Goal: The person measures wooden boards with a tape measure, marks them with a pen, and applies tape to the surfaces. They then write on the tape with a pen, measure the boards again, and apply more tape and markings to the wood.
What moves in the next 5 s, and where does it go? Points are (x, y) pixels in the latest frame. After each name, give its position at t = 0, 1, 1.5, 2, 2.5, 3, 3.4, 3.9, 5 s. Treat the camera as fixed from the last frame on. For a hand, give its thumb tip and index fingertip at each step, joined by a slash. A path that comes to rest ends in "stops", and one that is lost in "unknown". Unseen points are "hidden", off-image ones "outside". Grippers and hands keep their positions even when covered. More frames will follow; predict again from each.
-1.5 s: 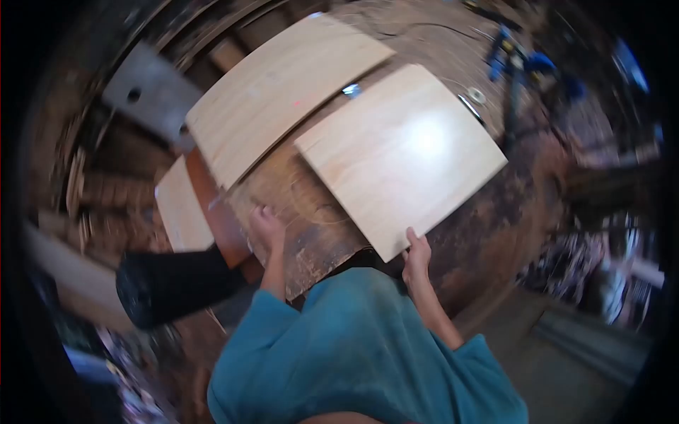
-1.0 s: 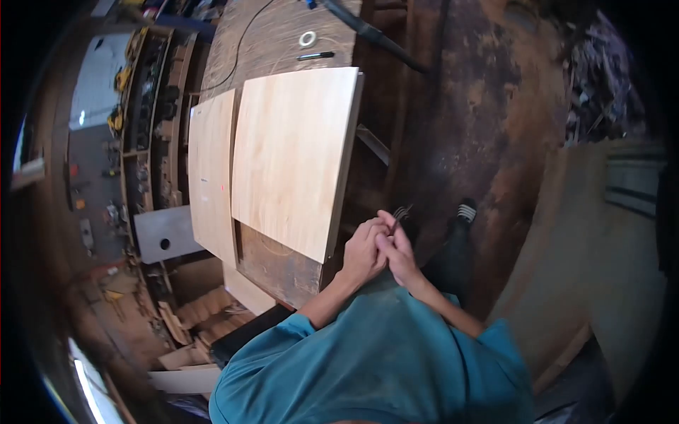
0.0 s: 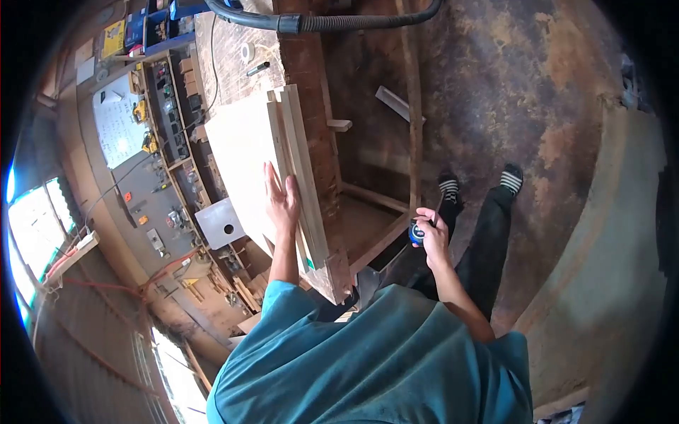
square plywood board with pink sticker: (249, 170) (249, 170) (250, 185) (244, 182) (244, 184) (225, 197) (246, 188) (140, 170) (131, 187)
blue and black tape measure: (418, 232) (372, 195) (318, 161) (269, 133) (229, 111) (186, 116) (197, 114) hidden (149, 98)
left hand: (290, 177)/(268, 162) (279, 207)/(241, 198) (285, 272)/(294, 264) (283, 275)/(291, 265) (283, 271)/(288, 266) (254, 281)/(258, 273) (267, 263)/(286, 255) (189, 236)/(199, 213) (157, 290)/(138, 259)
right hand: (418, 221)/(416, 212) (356, 180)/(359, 162) (252, 134)/(224, 108) (244, 129)/(229, 112) (236, 127)/(231, 116) (183, 131)/(197, 127) (200, 132)/(209, 133) (74, 129)/(95, 115) (145, 116)/(155, 112)

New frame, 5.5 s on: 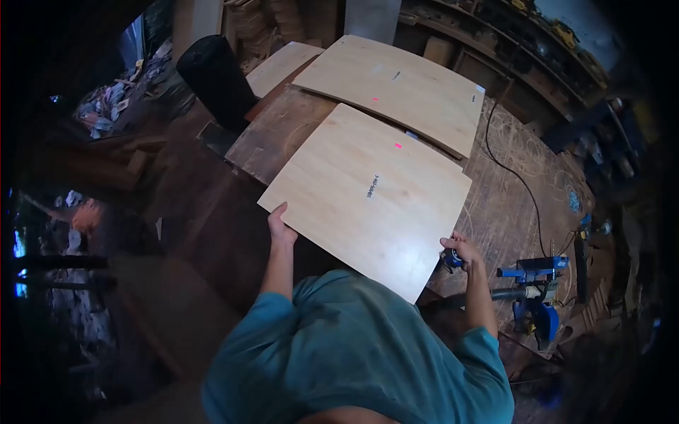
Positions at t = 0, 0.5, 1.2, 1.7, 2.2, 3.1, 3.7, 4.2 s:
blue and black tape measure: (451, 259) (454, 250) (390, 203) (391, 199) (390, 201) (356, 213) (317, 181) (318, 185)
left hand: (285, 203)/(288, 194) (256, 194)/(253, 217) (336, 52)/(333, 45) (342, 48)/(339, 43) (339, 47)/(336, 44) (351, 204)/(358, 205) (322, 173)/(321, 174) (319, 174)/(319, 175)
right hand: (440, 239)/(446, 240) (443, 237)/(445, 234) (395, 187)/(395, 189) (396, 188)/(396, 190) (396, 186)/(396, 188) (362, 193)/(361, 190) (391, 244)/(393, 242) (439, 252)/(446, 257)

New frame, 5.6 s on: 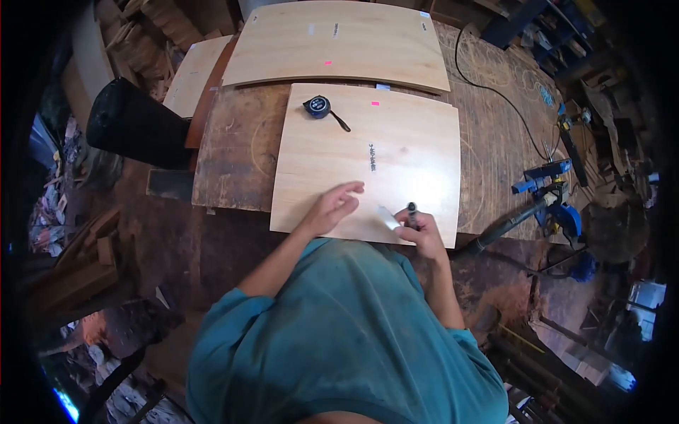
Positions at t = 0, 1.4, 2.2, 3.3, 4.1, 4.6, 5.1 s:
square plywood board with pink sticker: (369, 161) (369, 161) (369, 161) (369, 161) (369, 161) (362, 164) (277, 177)
blue and black tape measure: (317, 107) (317, 107) (317, 107) (367, 122) (474, 188) stops
black marker pen: (412, 214) (485, 216) (497, 220) (463, 191) (496, 184) (453, 184) (369, 193)
roll of masking tape: (388, 218) (453, 220) (464, 220) (485, 197) stops
left hand: (355, 199)/(360, 192) (403, 123)/(394, 107) (389, 115)/(384, 115) (383, 130)/(367, 108) (254, 173)/(254, 171) (269, 164)/(276, 169) (196, 188)/(202, 193)
right hand: (394, 231)/(394, 225) (470, 225)/(464, 219) (482, 230)/(478, 221) (450, 192)/(453, 181) (482, 182)/(484, 182) (448, 190)/(452, 191) (372, 204)/(372, 189)

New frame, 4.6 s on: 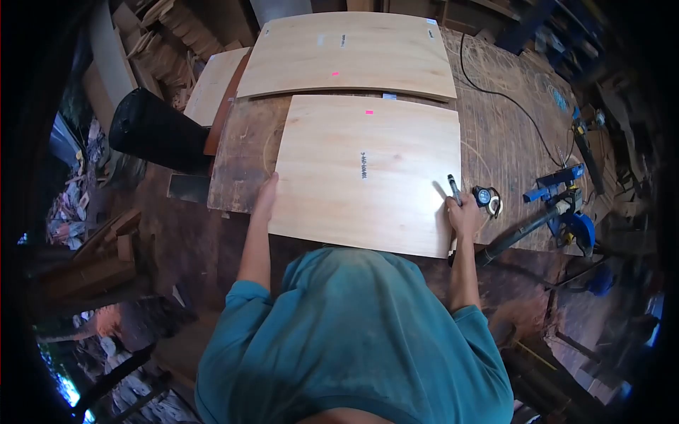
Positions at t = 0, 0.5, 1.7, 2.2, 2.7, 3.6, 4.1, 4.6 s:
square plywood board with pink sticker: (366, 172) (284, 184) (240, 217) (227, 229) (221, 238) (226, 270) (237, 261) (263, 217)
square plywood board with green and pink stickers: hidden (375, 166) (375, 166) (376, 170) (376, 169) (364, 176) stops
black marker pen: (455, 191) (368, 200) (455, 220) (458, 223) (454, 226) (394, 264) (421, 256) (432, 262)
left hand: (276, 172)/(284, 176) (210, 192)/(216, 197) (177, 246)/(186, 250) (173, 267)/(184, 267) (169, 275)/(177, 275) (184, 318)/(193, 315) (184, 311)/(193, 308) (192, 237)/(198, 244)
right hand: (450, 198)/(454, 199) (371, 210)/(372, 196) (443, 225)/(458, 219) (442, 224)/(454, 236) (445, 229)/(461, 241) (382, 248)/(375, 253) (400, 245)/(395, 251) (408, 256)/(406, 262)

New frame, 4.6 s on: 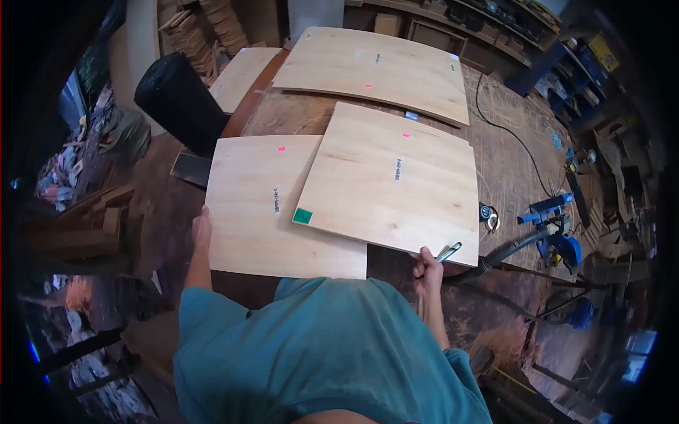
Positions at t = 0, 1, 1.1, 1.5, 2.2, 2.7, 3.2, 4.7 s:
square plywood board with pink sticker: (278, 204) (319, 122) hidden hidden hidden hidden hidden hidden
blue and black tape measure: (484, 213) (484, 213) (484, 213) (484, 213) (484, 213) (484, 211) (468, 227) (468, 227)
black marker pen: (446, 254) (437, 238) (438, 239) (436, 231) (466, 232) (488, 206) (490, 227) (402, 194)
roll of masking tape: (492, 222) (492, 222) (492, 222) (492, 222) (492, 222) (492, 222) (491, 223) (406, 210)
left hand: (205, 206)/(207, 217) (309, 158)/(316, 163) (309, 157)/(316, 161) (299, 158)/(311, 162) (302, 169)/(304, 170) (310, 165)/(308, 167) (338, 190)/(335, 178) (377, 192)/(371, 195)
right hand: (425, 247)/(422, 253) (416, 236)/(417, 241) (417, 234)/(419, 241) (422, 231)/(421, 241) (458, 237)/(461, 246) (481, 219)/(493, 204) (478, 228)/(483, 227) (400, 207)/(403, 205)

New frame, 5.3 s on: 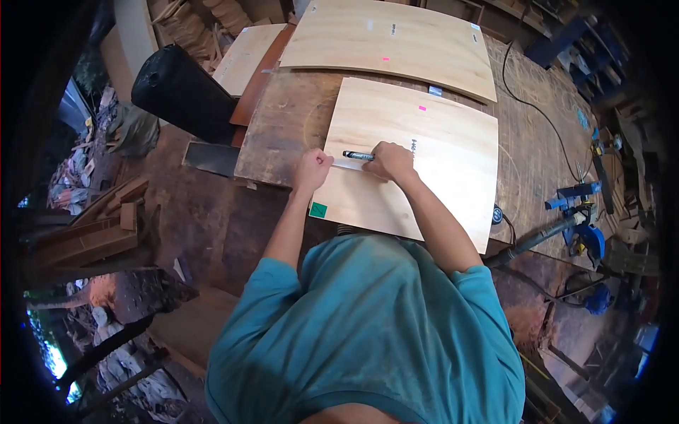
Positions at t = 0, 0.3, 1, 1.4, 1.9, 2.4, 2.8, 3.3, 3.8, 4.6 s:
black marker pen: (359, 156) (358, 153) (352, 154) (351, 153) (356, 153) (357, 151) (354, 154) (405, 155) (457, 170) (428, 196)
roll of masking tape: (373, 167) (373, 166) hidden hidden (368, 164) hidden hidden hidden (465, 171) (468, 172)
left hand: (330, 158)/(325, 162) (330, 158)/(323, 161) (327, 158)/(319, 161) (347, 156)/(323, 135) (343, 158)/(322, 140) (356, 162)/(348, 165) (357, 163)/(345, 167) (364, 168)/(347, 166) (367, 164)/(342, 149) (400, 225)/(405, 223)
right hand: (367, 169)/(377, 163) (370, 165)/(380, 160) (366, 162)/(370, 158) (364, 158)/(367, 154) (366, 160)/(375, 158) (369, 162)/(376, 160) (367, 165)/(369, 163) (417, 161)/(419, 157) (465, 175)/(470, 163) (412, 203)/(412, 198)

